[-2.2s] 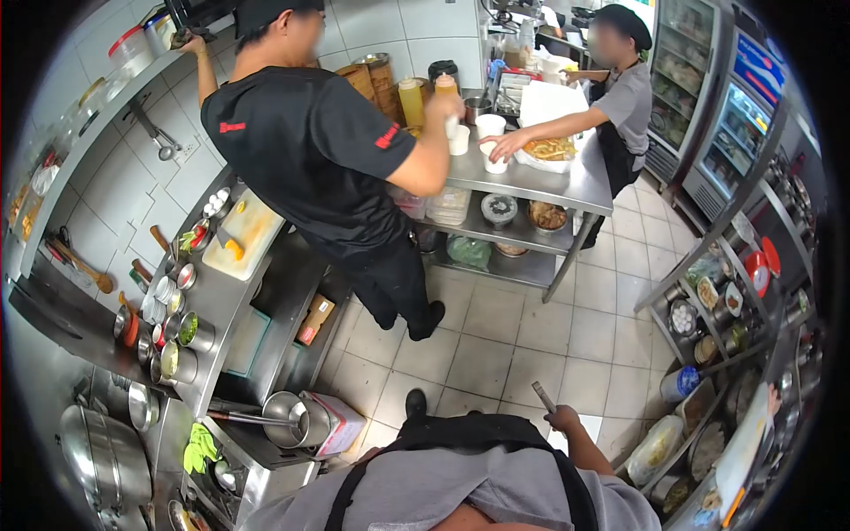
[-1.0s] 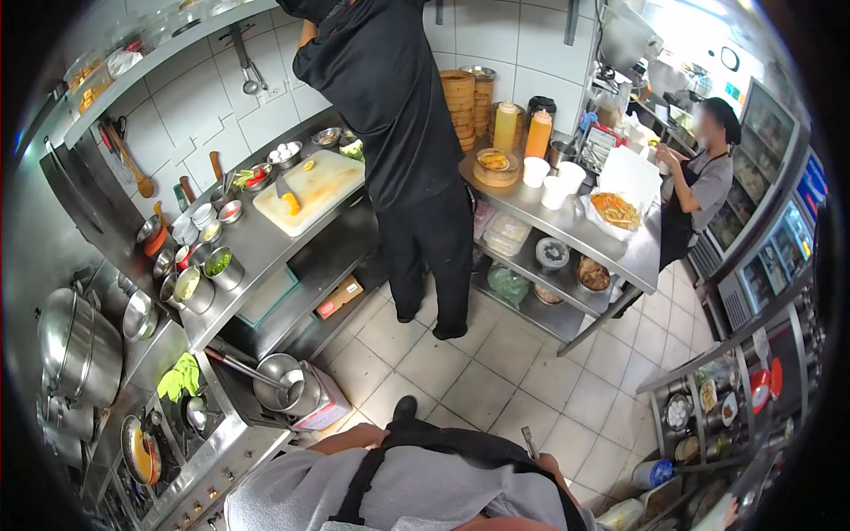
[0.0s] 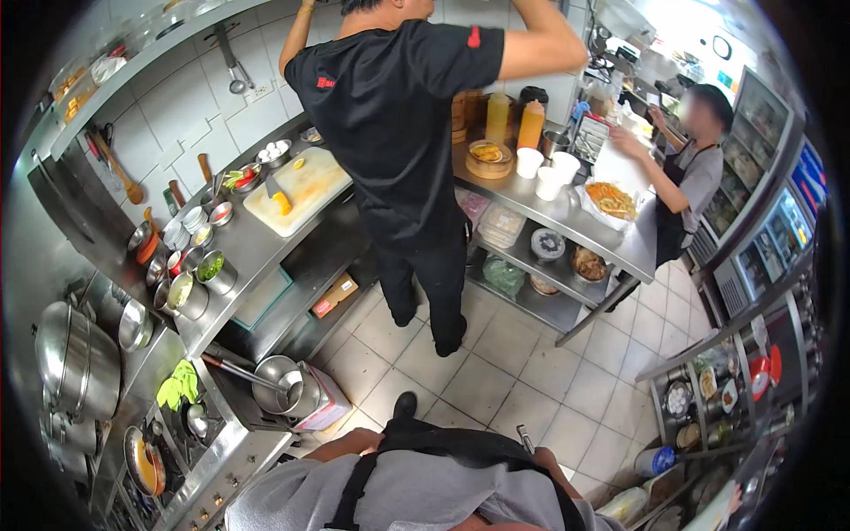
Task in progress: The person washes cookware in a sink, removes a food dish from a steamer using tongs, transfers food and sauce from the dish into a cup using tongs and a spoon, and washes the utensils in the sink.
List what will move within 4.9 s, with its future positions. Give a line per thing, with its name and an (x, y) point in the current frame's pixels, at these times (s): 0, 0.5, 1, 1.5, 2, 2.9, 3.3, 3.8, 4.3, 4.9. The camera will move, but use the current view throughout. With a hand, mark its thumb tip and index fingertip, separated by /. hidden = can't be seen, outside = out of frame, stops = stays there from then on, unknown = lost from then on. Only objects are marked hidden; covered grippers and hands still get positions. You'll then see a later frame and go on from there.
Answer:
metal tongs: (525, 439) (528, 433) (521, 436) (517, 441) (505, 414) (469, 354) (469, 362) (461, 346) (451, 328) (454, 221)
left hand: (378, 452)/(380, 441) (376, 440)/(378, 432) (478, 440)/(497, 443) (449, 390)/(468, 396) (344, 434)/(337, 432) (323, 388)/(319, 388) (330, 398)/(328, 398) (337, 371)/(339, 369) (384, 284)/(393, 271) (428, 222)/(438, 214)
right hand: (521, 457)/(531, 459) (524, 448)/(531, 454) (517, 455)/(527, 456) (512, 454)/(521, 456) (500, 424)/(508, 429) (472, 371)/(480, 376) (474, 381)/(481, 381) (480, 400)/(488, 404) (441, 330)/(454, 338) (505, 227)/(513, 229)

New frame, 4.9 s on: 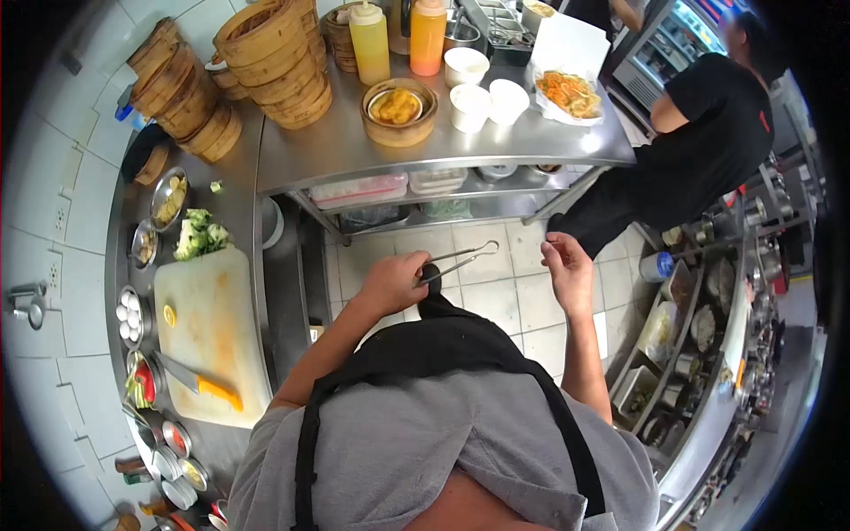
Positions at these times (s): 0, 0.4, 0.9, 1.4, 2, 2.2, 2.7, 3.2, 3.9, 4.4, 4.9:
metal tongs: (456, 262) (420, 196) (385, 196) (388, 195) (393, 202) (392, 203) (411, 161) (473, 57) (426, 62) (400, 76) (402, 71)
white paper cup of rice: (507, 102) (507, 102) (506, 93) (512, 63) (512, 63) (512, 63) (512, 63) hidden hidden hidden hidden
white paper cup of rice: (470, 108) (470, 108) (470, 108) (463, 72) (454, 27) (454, 27) (454, 27) (454, 27) hidden hidden hidden
left hand: (424, 287)/(425, 264) (400, 227)/(398, 201) (377, 220)/(368, 201) (380, 222)/(370, 201) (382, 230)/(374, 209) (380, 232)/(372, 210) (397, 178)/(394, 145) (336, 139)/(322, 129) stops
right hand: (544, 245)/(548, 237) (508, 67)/(507, 56) (507, 104)/(507, 68) (473, 103)/(477, 94) (462, 118)/(471, 105) (431, 110)/(432, 93) (438, 160)/(422, 148) (498, 56)/(497, 57) (457, 48)/(448, 46) (410, 56)/(405, 58) (420, 53)/(419, 56)

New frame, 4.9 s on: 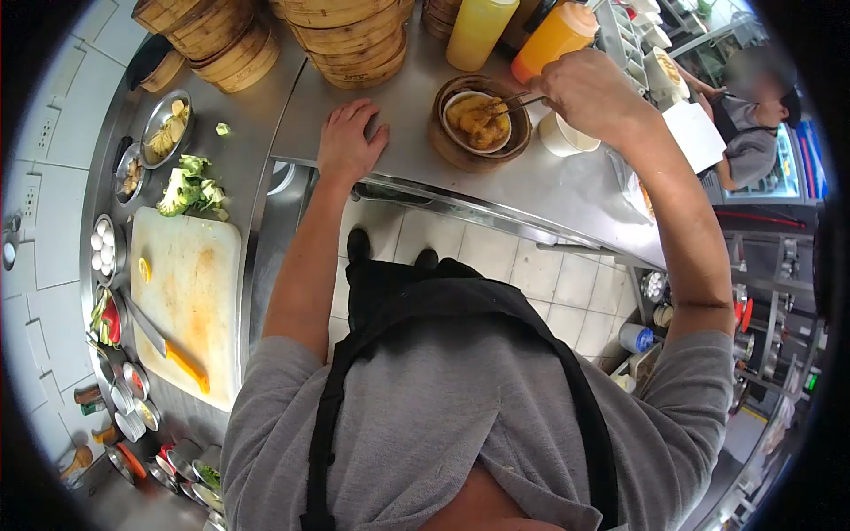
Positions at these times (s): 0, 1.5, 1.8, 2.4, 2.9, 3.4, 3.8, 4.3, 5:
metal tongs: (521, 101) (522, 119) (519, 115) (543, 107) (618, 118) (600, 90) (601, 113) (597, 123) (609, 142)
golden-brown food roll: (485, 133) (484, 136) (482, 133) (578, 144) stops
golden-brown food roll: (491, 118) (491, 118) (491, 118) (491, 117) (578, 114) (579, 126) stops
right hand: (556, 92)/(552, 93) (562, 119)/(548, 103) (551, 105)/(547, 109) (584, 111)/(576, 103) (644, 126)/(638, 107) (637, 109)/(630, 86) (634, 119)/(630, 110) (628, 136)/(623, 130) (640, 154)/(630, 149)

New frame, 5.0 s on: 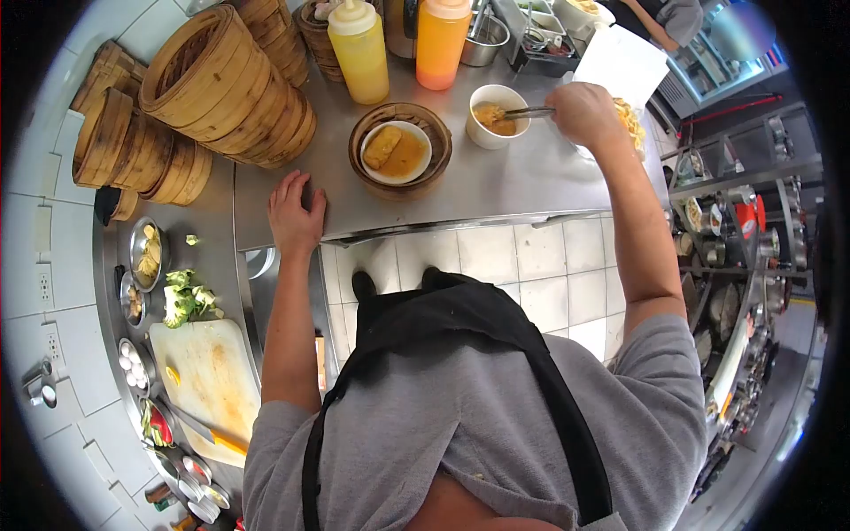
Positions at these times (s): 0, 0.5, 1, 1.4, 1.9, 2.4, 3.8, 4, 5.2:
metal tongs: (530, 113) (515, 101) (518, 102) (514, 102) (509, 101) (508, 71) (414, 141) (409, 137) (530, 122)
golden-brown food roll: (381, 146) (381, 146) (381, 146) (381, 146) (381, 146) (381, 146) (384, 149) (384, 150) (504, 124)
right hand: (566, 110)/(555, 109) (548, 89)/(542, 92) (549, 89)/(537, 88) (520, 97)/(521, 93) (538, 86)/(536, 88) (545, 70)/(538, 60) (459, 141)/(442, 119) (450, 133)/(434, 119) (567, 138)/(561, 115)

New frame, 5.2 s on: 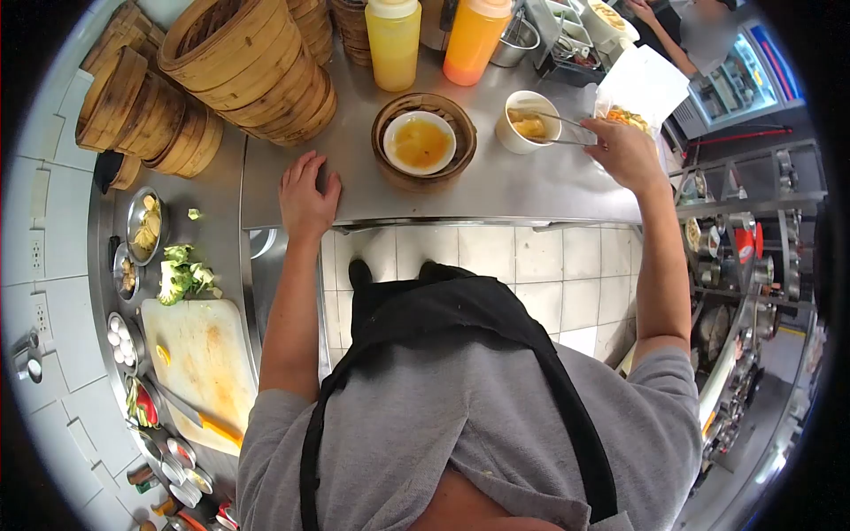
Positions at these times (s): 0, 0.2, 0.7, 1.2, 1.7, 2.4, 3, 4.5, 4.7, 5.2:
metal tongs: (558, 129) (576, 123) (559, 138) (582, 109) (303, 200) (301, 336) (338, 300) (332, 526) (349, 530) (349, 530)
left hand: (333, 176)/(321, 158) (333, 176)/(321, 159) (332, 177)/(320, 159) (331, 176)/(319, 161) (331, 235)/(353, 213) (319, 340)/(324, 342) (358, 291)/(360, 296) (342, 514)/(344, 513) (344, 521)/(349, 520) (343, 520)/(347, 521)
right hand: (592, 149)/(588, 126) (608, 148)/(607, 122) (569, 170)/(578, 155) (583, 137)/(577, 129) (351, 225)/(341, 214) (577, 53)/(580, 46) (513, 4)/(510, 4) (129, 461)/(122, 451) (130, 448)/(122, 439) (129, 442)/(125, 432)

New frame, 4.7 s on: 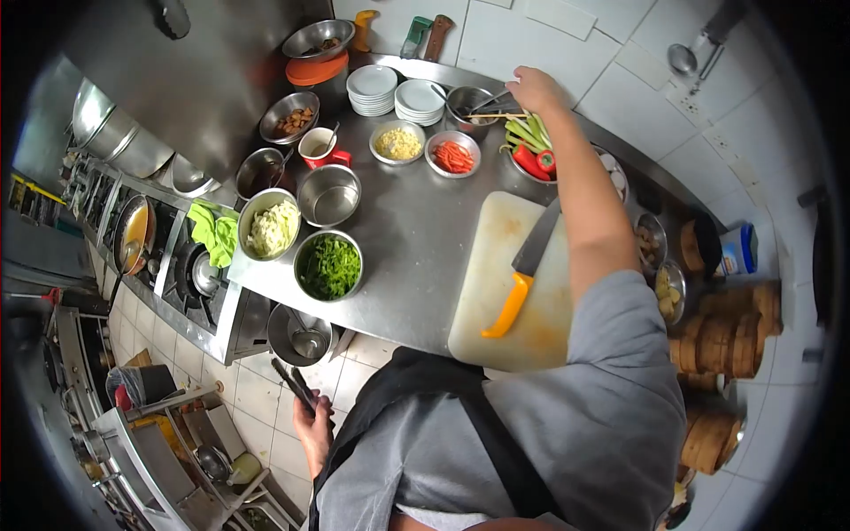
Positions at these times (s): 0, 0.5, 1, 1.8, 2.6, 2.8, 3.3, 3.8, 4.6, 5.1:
metal tongs: (297, 388) (296, 385) (317, 355) (567, 468) (547, 438) (531, 422) (503, 404) (500, 404) (512, 411) (502, 408)
metal spoon: (489, 100) (486, 86) (621, 133) outside (612, 522) (611, 527) (602, 522) (609, 516) outside (614, 524)
left hand: (323, 397)/(316, 392) (322, 392)/(313, 388) (344, 379)/(336, 365) (549, 483)/(555, 476) (536, 452)/(533, 445) (520, 435)/(515, 431) (494, 418)/(487, 414) (491, 418)/(485, 415) (503, 424)/(496, 420) (493, 421)/(485, 417)
right hand: (508, 85)/(517, 76) (501, 78)/(510, 78) (671, 144)/(651, 136) outside outside outside outside outside outside outside

